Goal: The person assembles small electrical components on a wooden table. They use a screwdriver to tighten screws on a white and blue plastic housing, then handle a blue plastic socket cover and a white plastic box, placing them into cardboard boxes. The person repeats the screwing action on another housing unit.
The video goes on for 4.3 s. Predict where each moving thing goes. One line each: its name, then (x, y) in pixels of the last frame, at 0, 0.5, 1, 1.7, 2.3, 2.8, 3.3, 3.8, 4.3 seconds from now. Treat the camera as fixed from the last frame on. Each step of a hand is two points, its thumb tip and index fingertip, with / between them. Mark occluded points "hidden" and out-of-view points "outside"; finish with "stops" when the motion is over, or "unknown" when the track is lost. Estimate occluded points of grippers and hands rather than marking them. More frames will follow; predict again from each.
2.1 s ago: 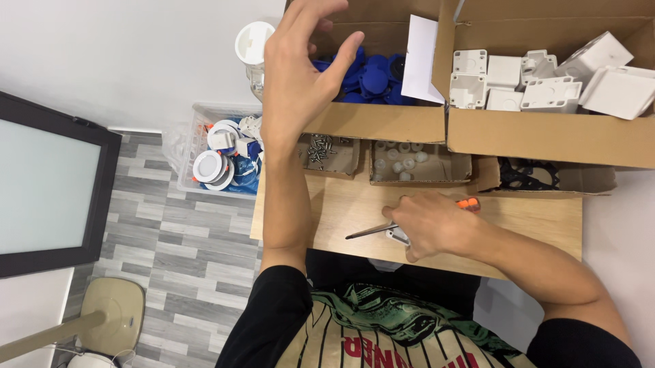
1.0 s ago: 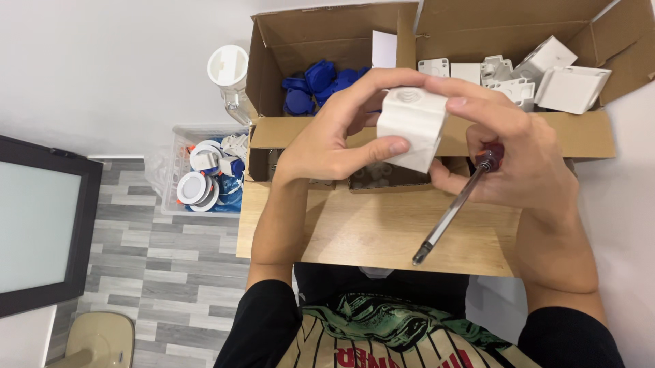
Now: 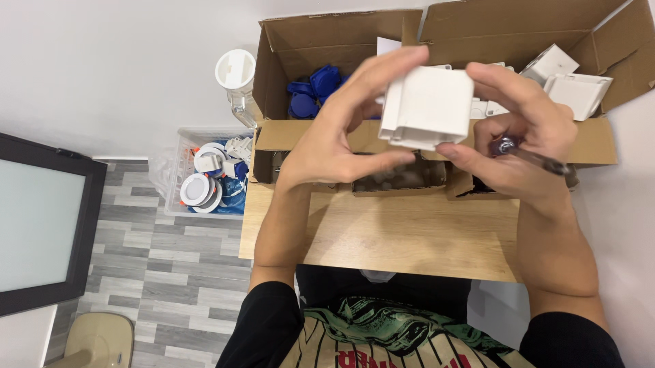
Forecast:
orange-handled screwdriver: (524, 154) (503, 155) (503, 138) (509, 160) (488, 163) (498, 150) (524, 143) (571, 155) (592, 151)
white plastic box: (428, 107) (418, 92) (420, 101) (435, 105) (417, 104) (417, 112) (433, 106) (454, 117) (455, 97)
left hand: (418, 160)/(421, 62) (418, 135)/(402, 45) (416, 143)/(422, 94) (433, 184)/(419, 58) (429, 154)/(403, 58) (415, 151)/(429, 100) (418, 149)/(414, 65) (424, 147)/(428, 74) (423, 141)/(428, 95)
right hand: (444, 149)/(479, 74) (434, 143)/(470, 108) (461, 131)/(459, 94) (444, 151)/(498, 64) (433, 160)/(453, 91) (454, 139)/(465, 95) (452, 148)/(486, 66) (476, 145)/(503, 92) (487, 143)/(523, 87)

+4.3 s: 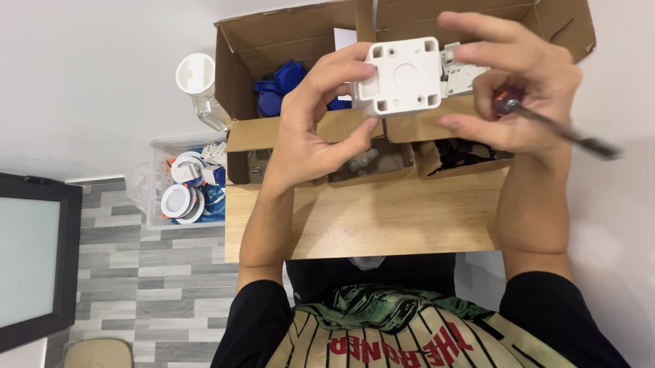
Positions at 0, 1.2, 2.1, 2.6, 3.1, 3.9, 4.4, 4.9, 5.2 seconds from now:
orange-handled screwdriver: (530, 114) (481, 102) (427, 63) (456, 62) (355, 221) (422, 200) (419, 202) (390, 197) (409, 215)
white plastic box: (399, 77) (394, 82) (428, 79) hidden hidden hidden hidden hidden hidden
white housing with blue cover: hidden hidden hidden hidden (222, 165) (240, 199) (232, 189) (196, 200) (333, 234)
left hand: (377, 123)/(373, 78) (384, 113)/(387, 68) (317, 71)/(308, 33) (179, 145)/(171, 132) unknown
right hand: (440, 119)/(462, 61) (418, 116)/(430, 71) (411, 65)/(411, 52) (449, 69)/(434, 58) (367, 228)/(348, 223) (421, 201)/(411, 199) (413, 204)/(410, 198) (389, 208)/(390, 201) (341, 261)/(345, 223)

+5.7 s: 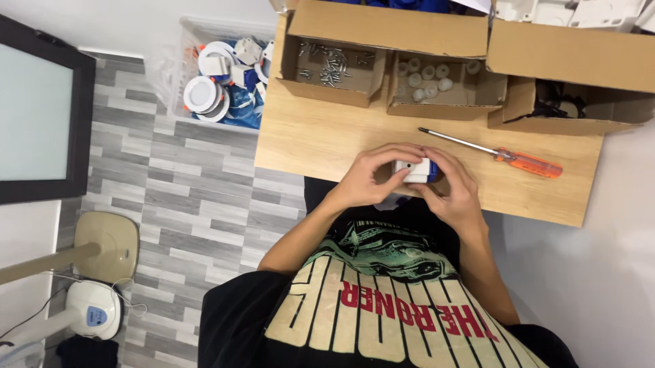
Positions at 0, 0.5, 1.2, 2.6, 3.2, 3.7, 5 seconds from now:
orange-handled screwdriver: (492, 152) (492, 152) (492, 152) (492, 152) (492, 152) (492, 152) (493, 189)
white housing with blue cover: (416, 170) (415, 170) (416, 166) (420, 168) (415, 169) (419, 170) (403, 151)
small white rubber grommet: (408, 165) (408, 165) (411, 164) (413, 164) (442, 93) hidden hidden
left hand: (411, 177)/(425, 165) (423, 187)/(426, 154) (415, 176)/(420, 159) (422, 175)/(426, 165) (440, 113)/(439, 94) (439, 204)/(441, 170) (420, 170)/(421, 148)
right hand: (412, 187)/(432, 155) (413, 184)/(432, 156) (411, 181)/(430, 154) (412, 182)/(430, 156) (408, 189)/(432, 159) (518, 171)/(542, 154) (542, 191)/(543, 194)

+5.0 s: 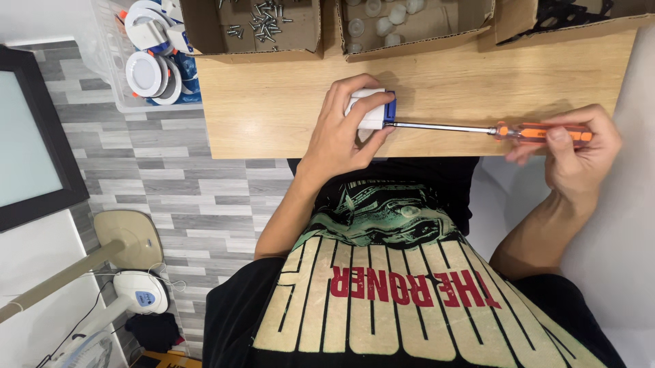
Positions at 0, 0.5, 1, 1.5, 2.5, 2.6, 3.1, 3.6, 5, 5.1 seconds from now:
right hand: (552, 125)/(553, 126) (522, 146)/(542, 132) (525, 135)/(529, 130) (533, 125)/(525, 125) (507, 136)/(525, 118) (518, 137)/(528, 113) (517, 141)/(528, 131) (520, 138)/(525, 126) (514, 137)/(531, 127) (510, 146)/(534, 126)

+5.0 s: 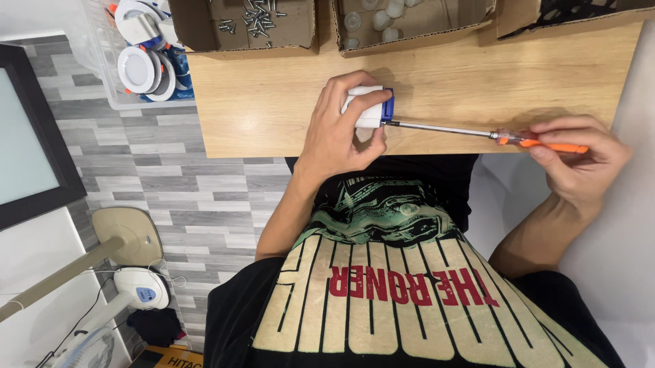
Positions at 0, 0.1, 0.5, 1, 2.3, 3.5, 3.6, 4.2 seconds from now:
orange-handled screwdriver: (489, 135) (489, 134) (488, 135) (490, 134) (522, 124) (504, 126) (502, 126) (495, 127)
small metal screw: (386, 123) (386, 122) (385, 122) (386, 123) (278, 23) hidden hidden hidden
left hand: (383, 131)/(387, 99) (384, 131)/(387, 98) (383, 130)/(387, 98) (385, 130)/(388, 97) (289, 38)/(278, 40) (387, 125)/(392, 103) stops
right hand: (517, 134)/(534, 124) (512, 143)/(537, 123) (529, 131)/(538, 117) (540, 127)/(534, 124) (562, 156)/(587, 137) (580, 139)/(585, 121) (575, 138)/(580, 121) (561, 131)/(564, 123)

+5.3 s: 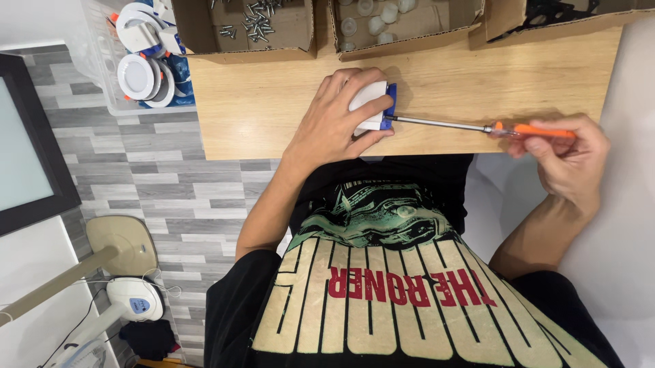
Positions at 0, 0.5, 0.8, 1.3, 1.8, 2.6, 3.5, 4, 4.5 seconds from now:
left hand: (395, 135)/(390, 107) (396, 136)/(390, 108) (396, 135)/(390, 107) (395, 134)/(390, 107) (395, 135)/(390, 107) (397, 135)/(390, 107) (386, 127)/(391, 105) (382, 126)/(391, 105) (379, 125)/(390, 104)
right hand: (528, 139)/(538, 124) (528, 132)/(519, 126) (515, 143)/(531, 127) (521, 141)/(526, 130) (528, 127)/(526, 123) (511, 143)/(525, 133) (524, 145)/(529, 120) (513, 144)/(534, 128) (516, 134)/(531, 125)

